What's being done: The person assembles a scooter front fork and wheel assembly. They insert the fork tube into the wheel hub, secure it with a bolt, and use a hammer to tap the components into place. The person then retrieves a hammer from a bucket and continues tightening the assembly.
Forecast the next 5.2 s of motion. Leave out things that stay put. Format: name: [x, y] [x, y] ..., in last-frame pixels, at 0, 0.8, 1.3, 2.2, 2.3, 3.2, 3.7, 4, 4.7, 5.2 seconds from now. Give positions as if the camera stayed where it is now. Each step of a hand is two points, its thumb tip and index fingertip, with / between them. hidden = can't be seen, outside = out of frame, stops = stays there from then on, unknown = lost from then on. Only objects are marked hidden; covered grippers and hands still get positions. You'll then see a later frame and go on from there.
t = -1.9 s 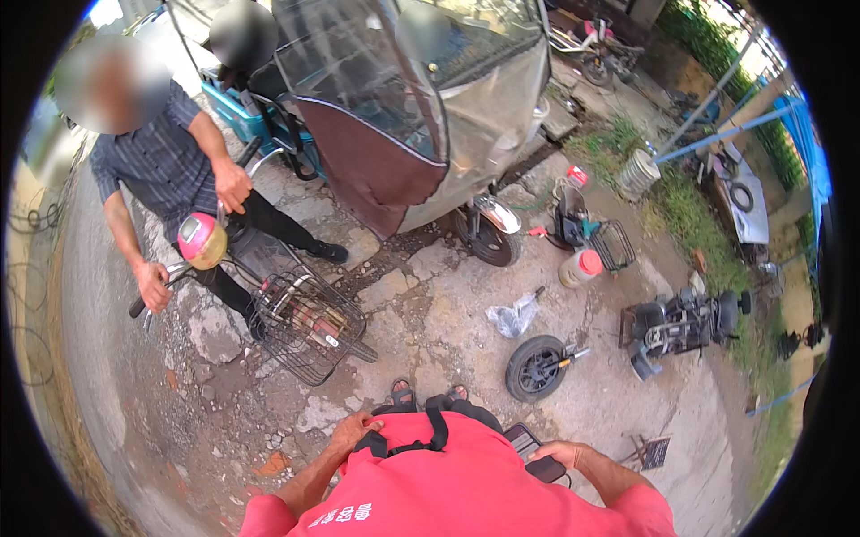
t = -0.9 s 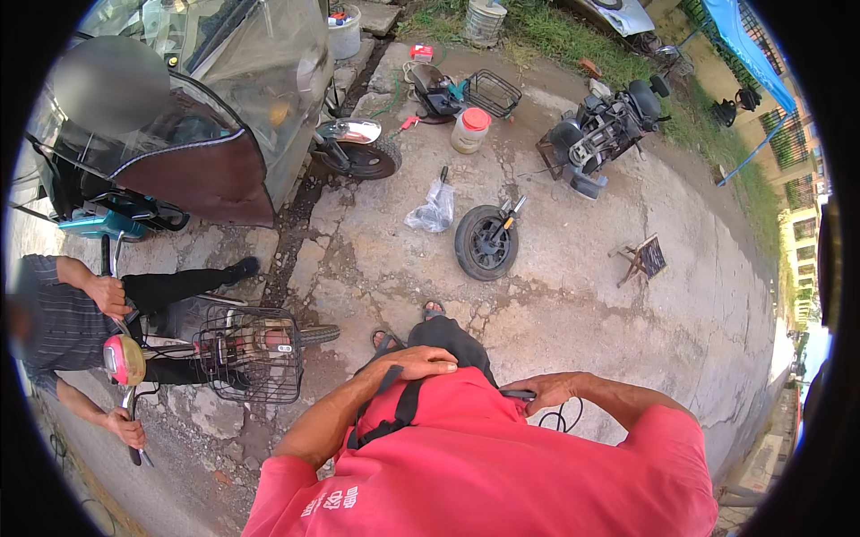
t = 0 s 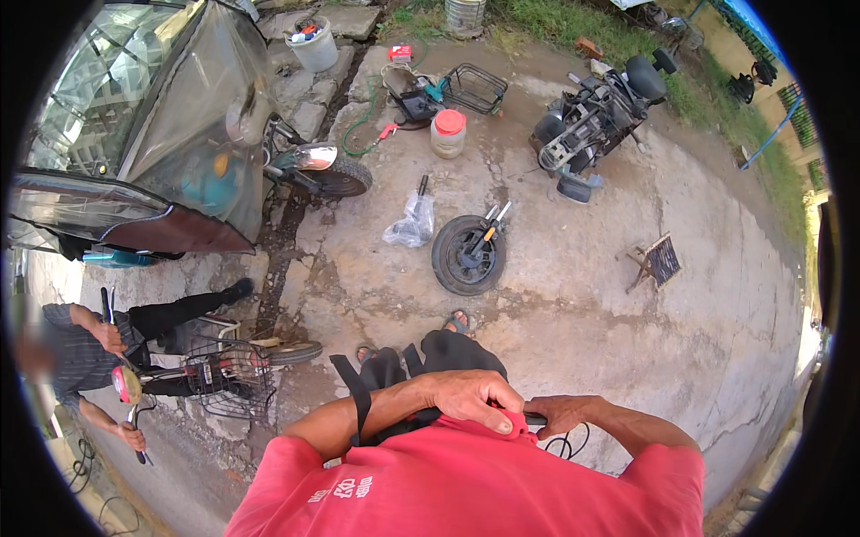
left hand: [511, 433]/[493, 424] [548, 371]/[546, 378] [499, 307]/[500, 310] [468, 253]/[466, 254] [467, 251]/[464, 252] [476, 250]/[465, 244] [468, 239]/[454, 243] [458, 228]/[456, 238] [472, 238]/[464, 242] [405, 233]/[400, 229]
right hand: [536, 442]/[508, 414] [535, 402]/[530, 392] [550, 344]/[541, 331] [501, 250]/[505, 244] [500, 249]/[506, 241] [492, 244]/[494, 238] [487, 240]/[490, 237] [493, 233]/[507, 232] [510, 238]/[516, 244] [511, 238]/[523, 242]

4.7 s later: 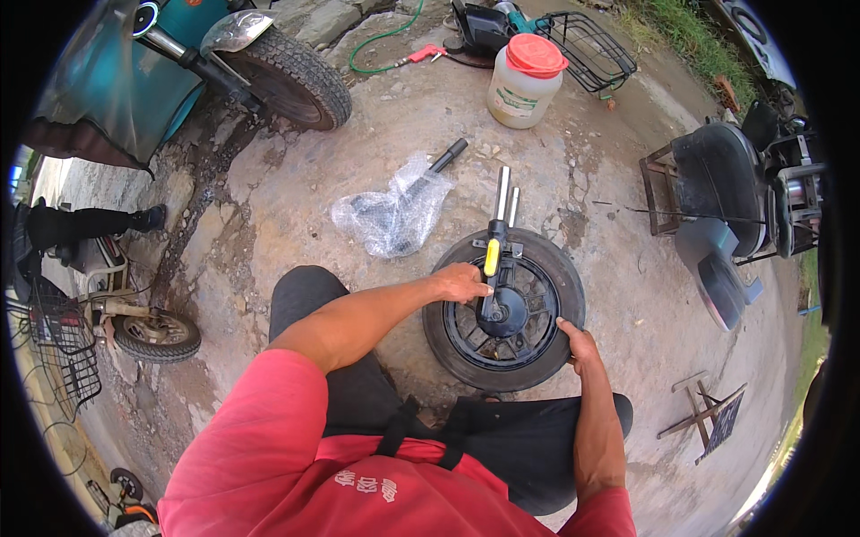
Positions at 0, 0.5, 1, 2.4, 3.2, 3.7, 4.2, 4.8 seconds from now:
black steering stem with fork clamp: [414, 188] [414, 183] [391, 191] [386, 212] [381, 184] [347, 153] [336, 149] [365, 152]
clear bubble wrap bag: [392, 211] [401, 211] [397, 212] [401, 247] [449, 237] [409, 213] [415, 223] [433, 216]
left hand: [490, 288]/[472, 286] [374, 222]/[372, 212] [368, 249]/[371, 248] [397, 218]/[387, 219] [407, 173]/[394, 195] [386, 144]/[360, 159] [294, 112]/[322, 134] [336, 117]/[364, 142]
right hand: [561, 318]/[562, 328] [561, 317]/[574, 326] [562, 313]/[582, 317] [496, 313]/[506, 293] [489, 280]/[485, 283] [453, 288]/[453, 299] [437, 298]/[445, 306] [440, 257]/[467, 234]

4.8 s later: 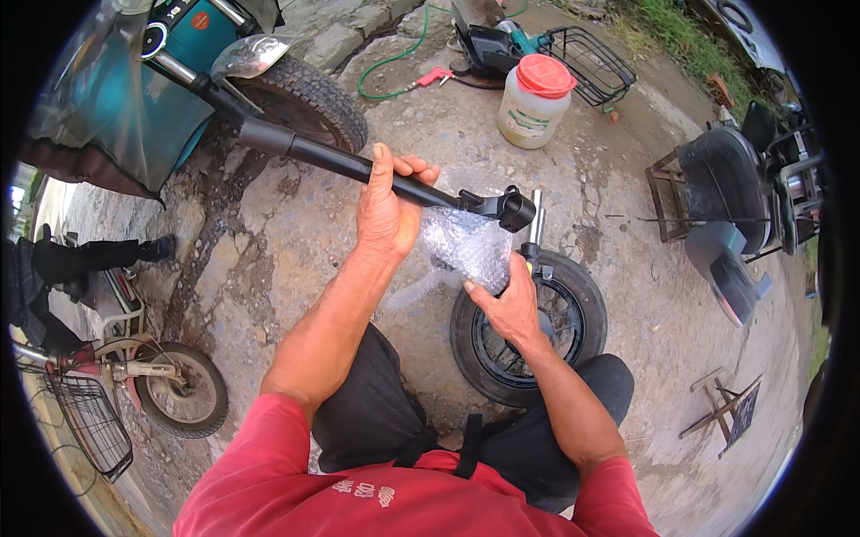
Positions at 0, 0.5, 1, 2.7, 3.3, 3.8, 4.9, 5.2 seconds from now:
scooter wheel with fork tubes: [528, 326] [528, 326] [528, 326] [528, 326] [528, 326] [528, 326] [526, 334] [526, 348]
black steering stem with fork clamp: [396, 183] [392, 183] [396, 185] [425, 193] [492, 215] [487, 237] [407, 200] [429, 202]
clear bubble wrap bag: [466, 244] [441, 263] [453, 259] [438, 271] [459, 329] stops
left hand: [371, 149]/[399, 174] [356, 142]/[383, 169] [350, 140]/[386, 168] [382, 150]/[413, 178] [495, 199]/[506, 205] [531, 271]/[536, 261] [437, 195]/[454, 212] [454, 200]/[469, 215]
right hand: [474, 283]/[497, 259] [455, 317]/[463, 307] [497, 282]/[520, 244] [453, 310]/[472, 295] [507, 268]/[505, 271] [491, 298]/[492, 286] [550, 258]/[560, 271] [562, 278]/[567, 295]

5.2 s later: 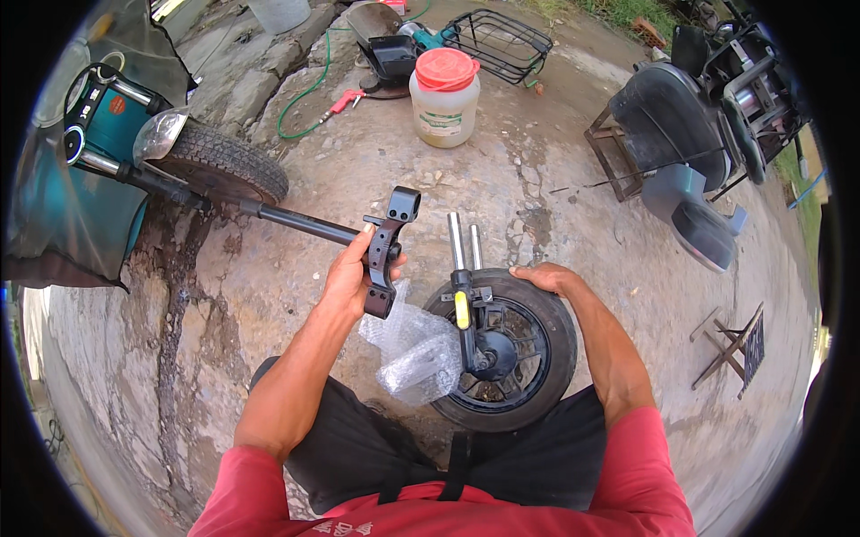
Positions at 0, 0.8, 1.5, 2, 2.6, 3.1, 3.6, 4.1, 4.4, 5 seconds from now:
scooter wheel with fork tubes: [494, 349] [493, 354] [479, 373] [478, 379] [465, 345] [460, 360] [456, 358] [456, 361] [459, 357] [469, 365]
black steering stem with fork clamp: [341, 235] [436, 223] [395, 277] [416, 287] [295, 306] [356, 154] [372, 133] [381, 148] [398, 149] [423, 145]
left hand: [365, 227]/[386, 236] [461, 224]/[474, 240] [420, 312]/[441, 313] [443, 362]/[469, 349] [370, 365]/[387, 328] [430, 250]/[403, 214] [442, 229]/[404, 207] [442, 219]/[393, 203] [406, 317]/[380, 199] [345, 252]/[404, 248]
right hand: [511, 271]/[524, 285] [515, 281]/[534, 292] [485, 301]/[474, 280] [497, 268]/[501, 290] [500, 242]/[506, 277] [458, 255]/[472, 281] [444, 257]/[457, 276] [449, 252]/[463, 276] [453, 252]/[468, 275] [463, 248]/[473, 272]

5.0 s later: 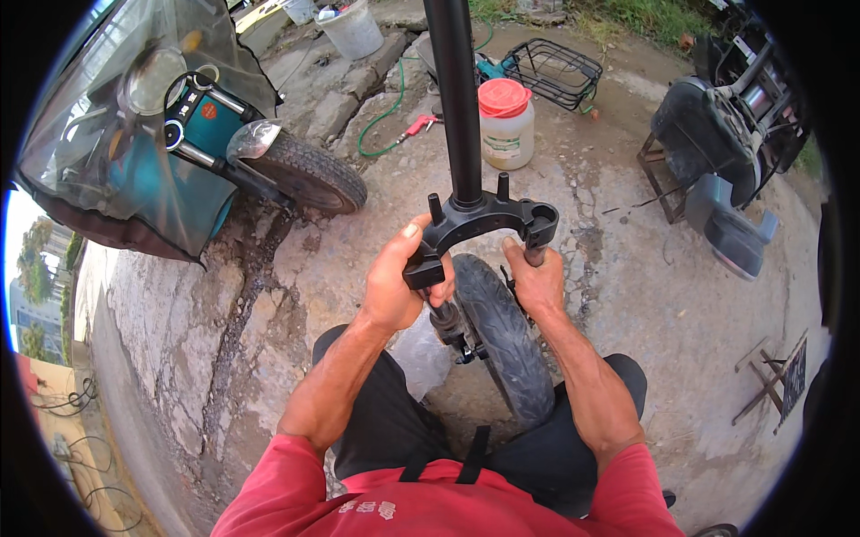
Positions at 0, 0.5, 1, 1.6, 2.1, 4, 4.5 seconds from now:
scooter wheel with fork tubes: [500, 341] [486, 331] [440, 308] [446, 302] [450, 300] [427, 300] [427, 300]
black steering stem with fork clamp: [464, 154] [500, 163] [550, 188] [551, 209] [562, 221] [547, 279] [548, 294]
left hand: [406, 224]/[451, 230] [426, 240]/[463, 227] [438, 291]/[484, 253] [413, 310]/[489, 315] [431, 325]/[498, 332] [454, 402]/[472, 364] [468, 402]/[493, 354]
right hand: [506, 245]/[515, 268] [567, 260]/[558, 195] [470, 260]/[503, 219] [485, 273]/[507, 215] [487, 282]/[516, 231] [499, 360]/[480, 304] [509, 352]/[500, 320]

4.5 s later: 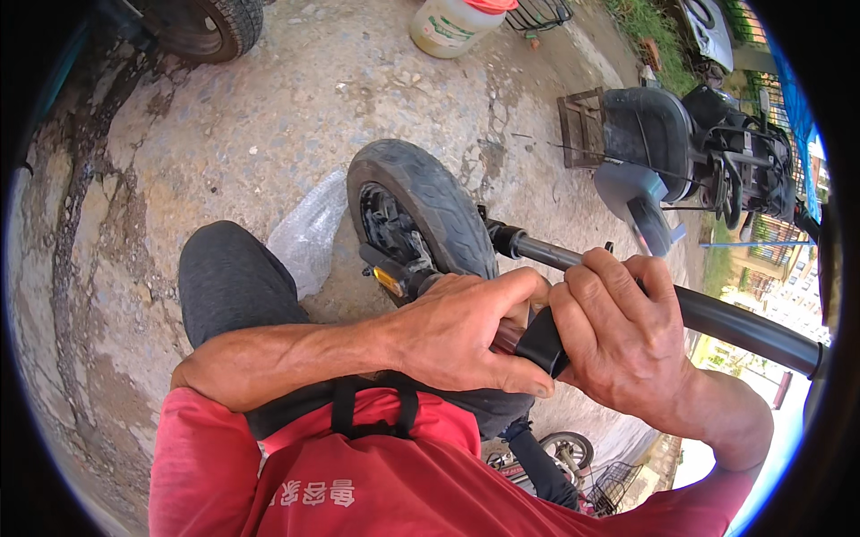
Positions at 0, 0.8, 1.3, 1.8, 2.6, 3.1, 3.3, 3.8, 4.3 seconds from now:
scooter wheel with fork tubes: [421, 231] [469, 251] [441, 233] [431, 215] [480, 222] [488, 215] [489, 216] [495, 216] [489, 212]
black steering stem with fork clamp: [658, 303] [646, 300] [659, 288] [664, 267] [664, 265] [670, 254] [667, 259] [672, 257] [672, 267]
left hand: [544, 393]/[526, 321] [481, 379]/[493, 316] [485, 380]/[478, 304] [510, 356]/[484, 286] [512, 344]/[479, 290] [509, 328]/[503, 276] [501, 339]/[494, 278] [515, 314]/[493, 268] [506, 334]/[493, 278]
right hand: [578, 334]/[580, 301] [549, 344]/[570, 336] [563, 344]/[564, 300] [561, 332]/[568, 276] [551, 310]/[573, 285] [552, 301]/[575, 282] [549, 300]/[572, 289] [547, 298]/[575, 281] [554, 297]/[581, 290]

